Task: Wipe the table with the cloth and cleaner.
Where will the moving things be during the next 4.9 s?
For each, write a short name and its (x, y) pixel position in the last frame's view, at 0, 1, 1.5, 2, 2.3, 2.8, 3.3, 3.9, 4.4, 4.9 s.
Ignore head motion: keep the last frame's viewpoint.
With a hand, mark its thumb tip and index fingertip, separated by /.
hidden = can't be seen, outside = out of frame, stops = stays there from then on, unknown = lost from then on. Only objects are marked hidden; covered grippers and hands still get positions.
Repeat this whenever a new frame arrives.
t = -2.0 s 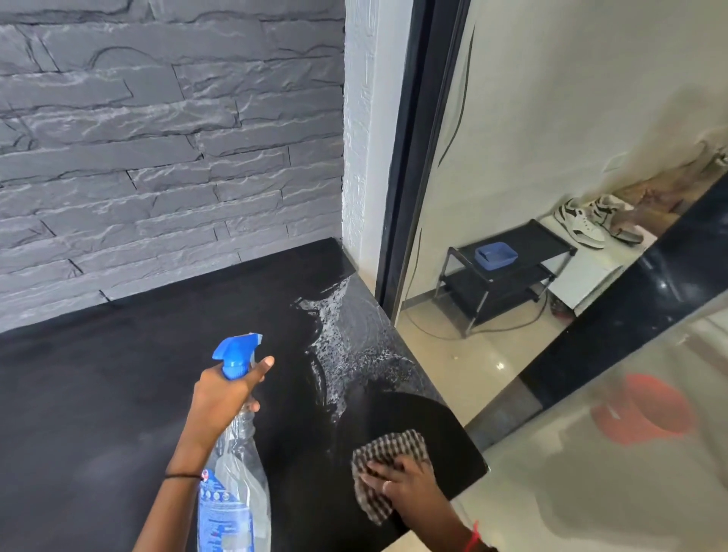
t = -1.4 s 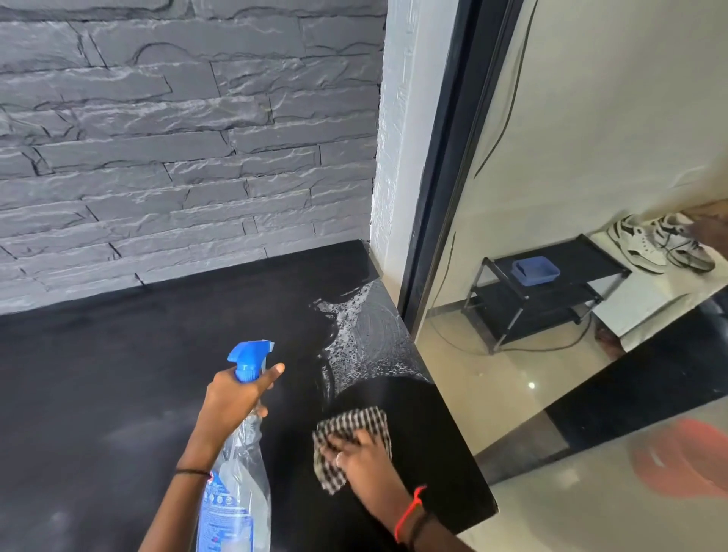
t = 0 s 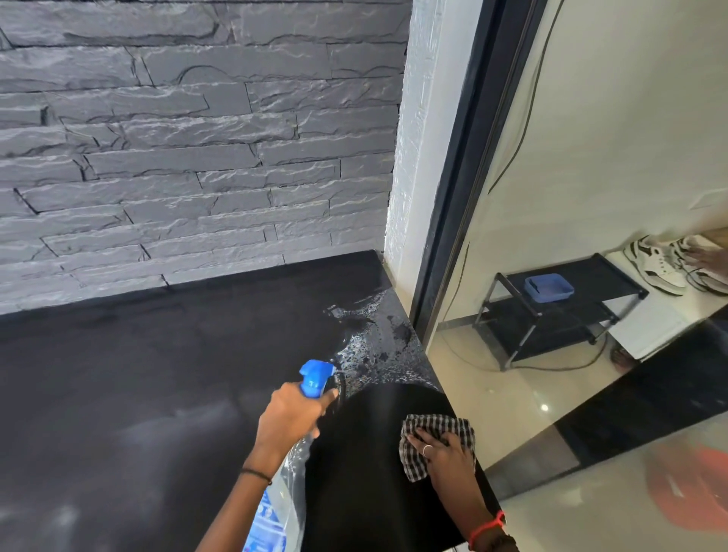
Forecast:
clear spray bottle with blue nozzle: (288, 472) (233, 457) (219, 416) (216, 389) (209, 378) (211, 360) (215, 347) (208, 343) (199, 348) (195, 344)
checkered cloth: (433, 443) (379, 427) (362, 334) (395, 368) (358, 311) (389, 354) (356, 374) (320, 321) (377, 285) (341, 309)
left hand: (333, 391)/(315, 411) (263, 361)/(253, 381) (248, 328)/(239, 349) (241, 306)/(233, 325) (234, 299)/(227, 316) (233, 287)/(226, 303) (233, 277)/(227, 292) (226, 274)/(218, 289) (217, 278)/(212, 293) (208, 276)/(204, 290)
right hand: (434, 453)/(407, 427) (381, 494)/(356, 457) (359, 342)/(340, 333) (392, 379)/(372, 373) (352, 315)/(336, 307) (387, 366)/(367, 353) (349, 396)/(333, 393) (317, 331)/(300, 325) (379, 289)/(363, 280) (348, 318)/(324, 310)

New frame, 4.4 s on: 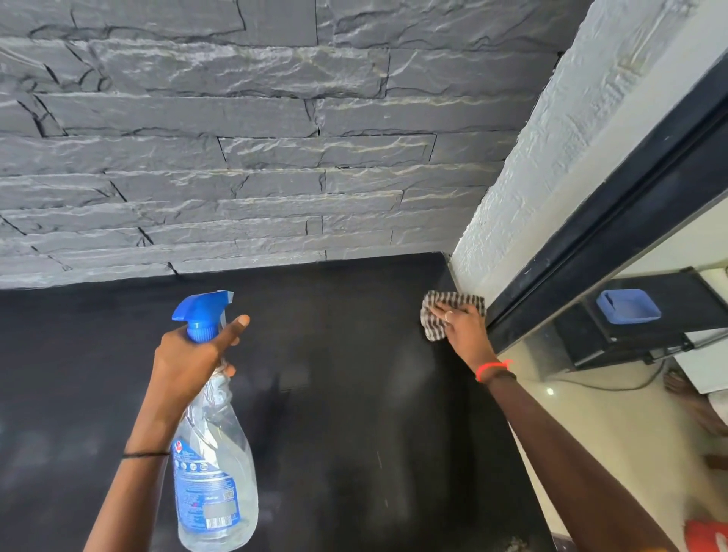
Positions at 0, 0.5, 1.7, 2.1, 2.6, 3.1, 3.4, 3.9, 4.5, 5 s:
clear spray bottle with blue nozzle: (213, 430) (207, 417) (189, 478) (181, 541) outside outside outside outside outside outside
checkered cloth: (449, 313) (398, 342) (400, 345) (361, 519) (354, 479) outside outside outside outside (202, 459)
left hand: (243, 316)/(234, 334) (230, 308)/(222, 326) (214, 350)/(205, 371) (206, 394)/(198, 414) (177, 514)/(167, 535) outside outside outside outside outside
right hand: (451, 320)/(429, 302) (406, 355)/(376, 340) (398, 350)/(369, 331) outside (343, 501)/(315, 482) outside outside outside outside (193, 478)/(186, 468)

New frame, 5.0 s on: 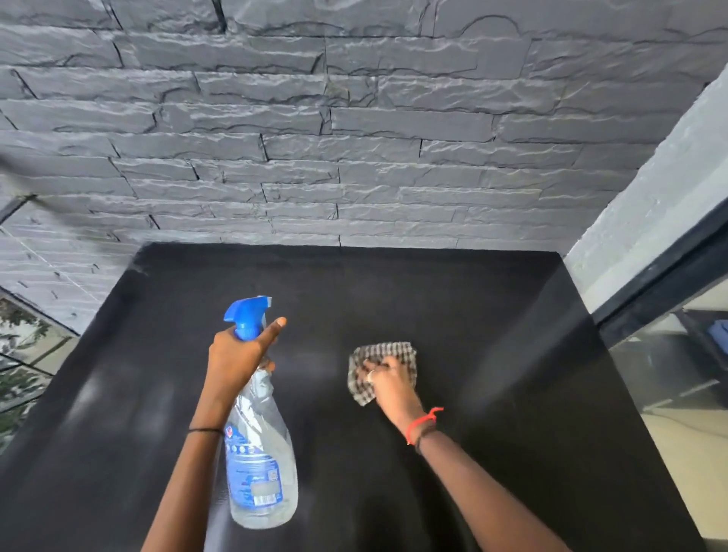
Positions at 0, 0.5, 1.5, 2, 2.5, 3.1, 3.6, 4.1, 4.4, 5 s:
clear spray bottle with blue nozzle: (257, 419) (263, 363) (214, 330) (198, 327) (198, 351) (166, 454) outside outside (35, 551) (11, 492)
checkered cloth: (381, 369) (463, 347) (383, 260) (359, 345) (295, 346) (321, 387) (357, 519) (222, 521) (272, 526) (173, 542)
left hand: (281, 317)/(267, 341) (290, 280)/(280, 299) (241, 260)/(233, 278) (222, 255)/(218, 272) (226, 275)/(219, 293) (191, 347)/(182, 371) (144, 424)/(139, 443) (103, 438)/(99, 455) (70, 416)/(68, 437) (50, 374)/(50, 395)
right hand: (376, 380)/(368, 374) (449, 360)/(444, 348) (376, 261)/(372, 257) (357, 358)/(345, 356) (289, 351)/(281, 347) (309, 406)/(296, 393) (341, 542)/(321, 539) outside outside/(234, 546) outside

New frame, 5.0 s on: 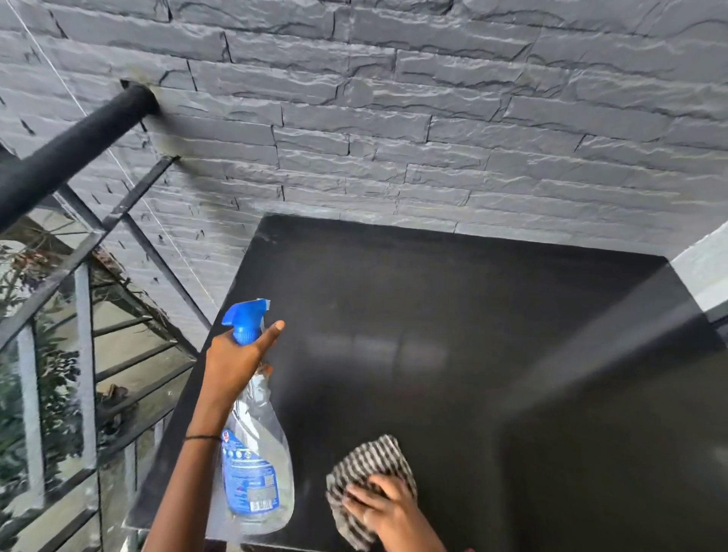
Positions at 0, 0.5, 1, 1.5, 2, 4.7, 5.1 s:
clear spray bottle with blue nozzle: (254, 423) (248, 399) (269, 344) (275, 317) (281, 316) outside (52, 549)
checkered cloth: (370, 487) (434, 318) (439, 339) (384, 268) (420, 261) hidden (244, 455)
left hand: (280, 320)/(266, 341) (279, 306)/(264, 331) (290, 263)/(278, 285) (294, 238)/(282, 259) (295, 241)/(284, 266) (9, 503)/outside (48, 420)/(48, 443)
right hand: (361, 493)/(342, 534) (426, 319)/(414, 307) (432, 360)/(417, 347) (372, 279)/(368, 280) (422, 266)/(404, 254) unknown

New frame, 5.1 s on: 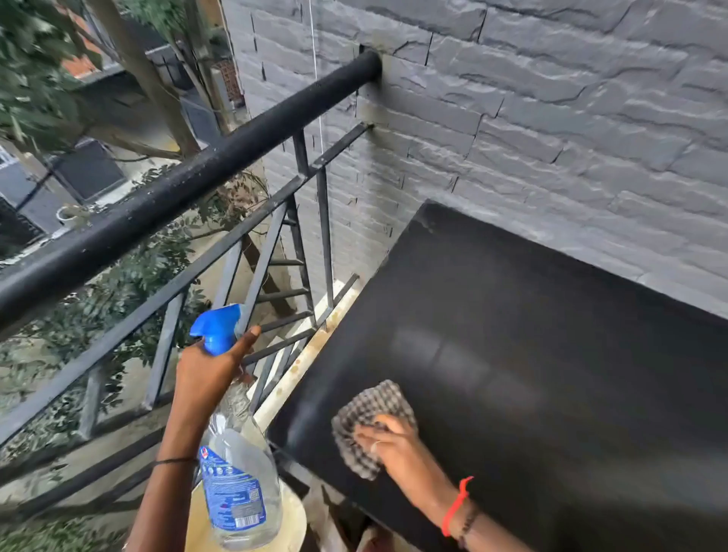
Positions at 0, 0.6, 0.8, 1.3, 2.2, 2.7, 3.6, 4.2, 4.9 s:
clear spray bottle with blue nozzle: (235, 436) (297, 340) (304, 322) (315, 310) (330, 299) (327, 314) (270, 401) outside outside
checkered cloth: (373, 426) (380, 289) (418, 311) (426, 227) (421, 214) (435, 304) (449, 315) (424, 386) (250, 536)
left hand: (255, 327)/(247, 346) (322, 248)/(309, 271) (326, 237)/(320, 256) (345, 235)/(328, 257) (358, 233)/(351, 248) (356, 236)/(342, 265) (289, 301)/(276, 336) (140, 522)/(132, 551) outside
right hand: (360, 460)/(351, 446) (373, 298)/(368, 300) (418, 325)/(404, 319) (424, 233)/(412, 232) (427, 223)/(412, 220) (444, 311)/(423, 305) (446, 322)/(454, 301) (422, 388)/(411, 373) (230, 547)/(243, 524)

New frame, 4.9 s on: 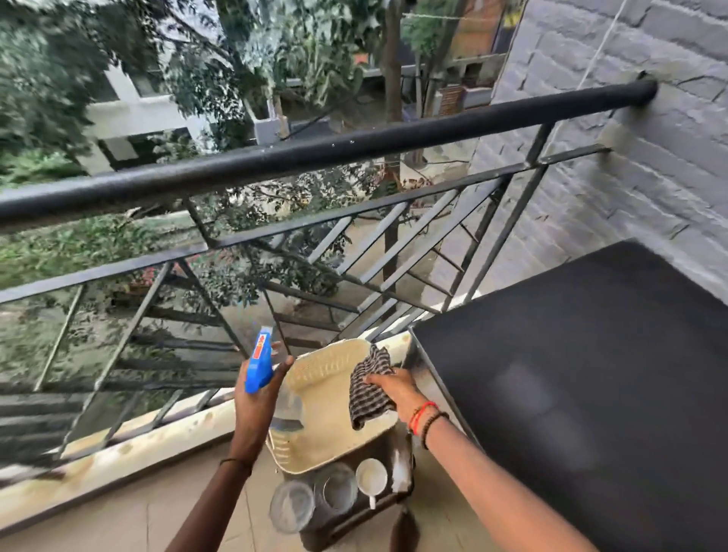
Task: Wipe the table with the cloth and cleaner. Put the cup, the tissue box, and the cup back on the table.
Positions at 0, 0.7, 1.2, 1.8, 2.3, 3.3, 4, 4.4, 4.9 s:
clear spray bottle with blue nozzle: (274, 393) (293, 404) (301, 405) (299, 411) (294, 422) stops
checkered cloth: (372, 386) (334, 394) (345, 404) stops
frosted clear cup: (292, 506) (292, 506) (292, 506) (292, 506) (292, 506) (296, 505) (281, 531) (317, 529) (516, 482)
clear glass cup: (336, 489) (336, 489) (336, 489) (336, 489) (336, 489) (328, 494) (331, 527) outside outside
left hand: (293, 360)/(281, 355) (306, 381)/(291, 376) (317, 389)/(302, 379) (327, 411)/(295, 393) (289, 476)/(266, 458) (320, 526)/(285, 490) outside/(267, 509) outside/(312, 484) (530, 534)/(519, 433)
right hand: (361, 380)/(368, 378) (326, 395)/(332, 388) (357, 405)/(363, 400) (365, 394)/(360, 382) (357, 468)/(363, 442) (325, 513)/(332, 458) outside/(330, 486) outside/(385, 497) outside/(627, 495)

